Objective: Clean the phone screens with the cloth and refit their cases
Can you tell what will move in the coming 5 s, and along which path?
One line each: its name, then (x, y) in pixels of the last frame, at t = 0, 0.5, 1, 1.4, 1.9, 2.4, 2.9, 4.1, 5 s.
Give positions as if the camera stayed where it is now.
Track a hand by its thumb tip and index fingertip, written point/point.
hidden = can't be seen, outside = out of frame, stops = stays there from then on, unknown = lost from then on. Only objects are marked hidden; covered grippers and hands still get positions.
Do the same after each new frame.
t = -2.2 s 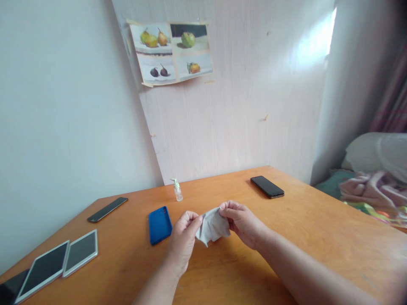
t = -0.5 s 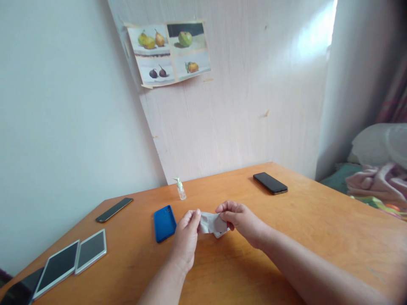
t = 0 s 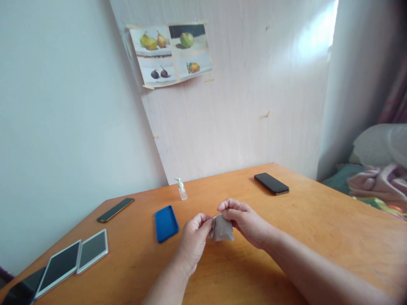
light grey cleaning cloth: (222, 229) (224, 229) (213, 221) (209, 221) (218, 221) (219, 227) (215, 221) (228, 216) (221, 227)
white smartphone: (224, 230) (224, 230) (224, 230) (224, 230) (224, 230) (224, 230) (224, 230) (221, 223) (223, 220)
left hand: (215, 218)/(214, 226) (218, 224)/(218, 228) (197, 212)/(199, 215) (199, 210)/(206, 211) (198, 210)/(196, 210) (218, 220)/(218, 223) (214, 221)/(212, 221) (221, 238)/(213, 216) (221, 238)/(214, 217)
right hand: (225, 216)/(221, 211) (225, 217)/(222, 211) (228, 216)/(223, 211) (217, 224)/(214, 217) (223, 216)/(225, 223) (219, 215)/(222, 218) (215, 221)/(214, 224) (233, 218)/(233, 225) (229, 228)/(227, 230)

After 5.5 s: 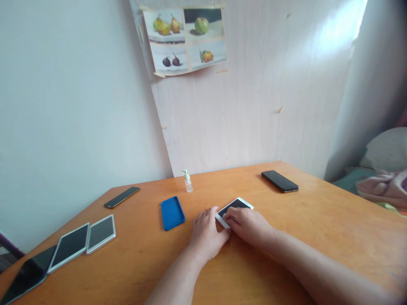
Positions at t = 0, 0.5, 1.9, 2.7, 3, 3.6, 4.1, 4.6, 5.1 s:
left hand: (227, 229)/(220, 210) (226, 229)/(219, 210) (225, 228)/(220, 211) (227, 229)/(217, 207) (225, 228)/(217, 207) (227, 229)/(222, 213) (227, 229)/(222, 213) (228, 229)/(223, 215) (225, 217)/(221, 214)

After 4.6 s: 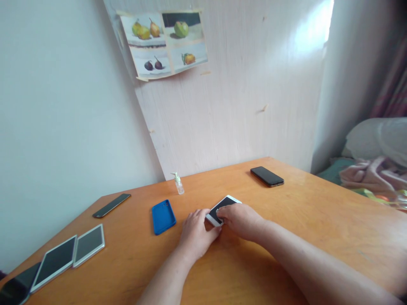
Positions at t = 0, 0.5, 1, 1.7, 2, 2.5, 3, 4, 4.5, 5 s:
light grey cleaning cloth: hidden (236, 197) (232, 193) (229, 194) (222, 198) (224, 203) (227, 204) (224, 204) (229, 198) (231, 202)
white smartphone: (223, 209) (220, 207) (220, 206) (219, 206) (218, 211) (215, 210) (218, 216) stops
left hand: (217, 228)/(213, 215) (213, 217)/(210, 214) (212, 214)/(213, 223) (212, 215)/(215, 216) (210, 211)/(213, 218) (216, 218)/(209, 209) (220, 229)/(211, 221) (216, 232)/(206, 212) (216, 232)/(205, 209) (216, 233)/(211, 218)
right hand: (226, 221)/(222, 223) (237, 195)/(235, 193) (232, 193)/(229, 194) (230, 193)/(226, 194) (225, 198)/(219, 197) (226, 203)/(220, 203) (229, 205)/(226, 208) (221, 206)/(219, 204) (225, 208)/(222, 205) (228, 210)/(226, 206)

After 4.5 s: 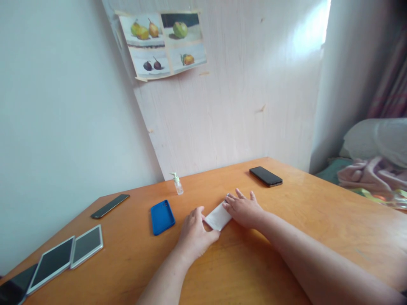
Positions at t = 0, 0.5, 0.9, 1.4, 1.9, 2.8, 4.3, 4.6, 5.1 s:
light grey cleaning cloth: (228, 198) (230, 202) (226, 203) (226, 200) (228, 200) hidden (227, 205) (221, 211) (211, 222)
white smartphone: (219, 217) (220, 216) (218, 217) (219, 217) (219, 216) (219, 212) (219, 215) (220, 211) (221, 209)
left hand: (215, 232)/(204, 210) (215, 233)/(210, 218) (215, 232)/(212, 221) (216, 232)/(212, 221) (215, 232)/(211, 221) (213, 229)/(209, 220) (216, 232)/(207, 220) (214, 228)/(203, 210) (214, 228)/(204, 212)
right hand: (224, 208)/(221, 205) (227, 210)/(226, 206) (226, 218)/(222, 217) (225, 205)/(221, 200) (226, 210)/(222, 205) (230, 228)/(218, 217) (225, 211)/(223, 207) (211, 227)/(205, 222) (213, 221)/(209, 214)

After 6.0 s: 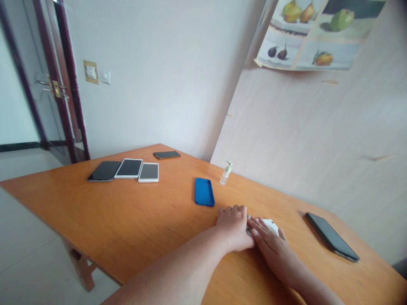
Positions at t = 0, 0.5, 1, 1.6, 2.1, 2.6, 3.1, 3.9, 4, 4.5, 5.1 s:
light grey cleaning cloth: (249, 227) (250, 227) (252, 228) (251, 231) (257, 237) (255, 235) (258, 235) (257, 231) (250, 231) (250, 228) (253, 225)
left hand: (253, 238)/(246, 215) (253, 239)/(247, 215) (255, 240)/(246, 220) (257, 242)/(245, 226) stops
right hand: (256, 232)/(249, 222) (259, 236)/(252, 224) (260, 238)/(252, 227) (262, 245)/(253, 232) (266, 254)/(255, 245) (264, 255)/(253, 243) (266, 250)/(256, 238) (264, 243)/(255, 233) (260, 243)/(250, 231) (258, 240)/(249, 227) (259, 236)/(252, 225)

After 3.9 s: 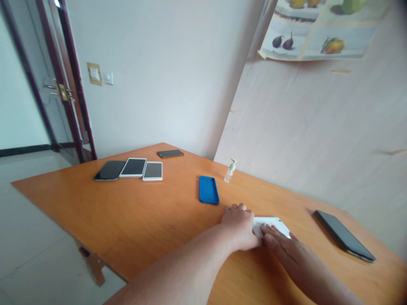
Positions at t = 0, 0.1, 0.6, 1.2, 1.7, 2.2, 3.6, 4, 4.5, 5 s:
light grey cleaning cloth: (263, 230) (256, 229) (256, 226) (259, 223) (262, 219) (263, 217) (263, 215) (261, 219) (260, 224) (257, 226)
white smartphone: (272, 225) (273, 226) (274, 225) (275, 225) (267, 226) (264, 227) (262, 227) (267, 226) (277, 227) (275, 227)
right hand: (271, 241)/(262, 231) (266, 241)/(256, 229) (264, 239)/(254, 225) (266, 235)/(258, 223) (267, 231)/(260, 220) (264, 228)/(258, 219) (265, 223)/(260, 215) (265, 227)/(261, 217) (268, 239)/(259, 225) (266, 241)/(257, 227)

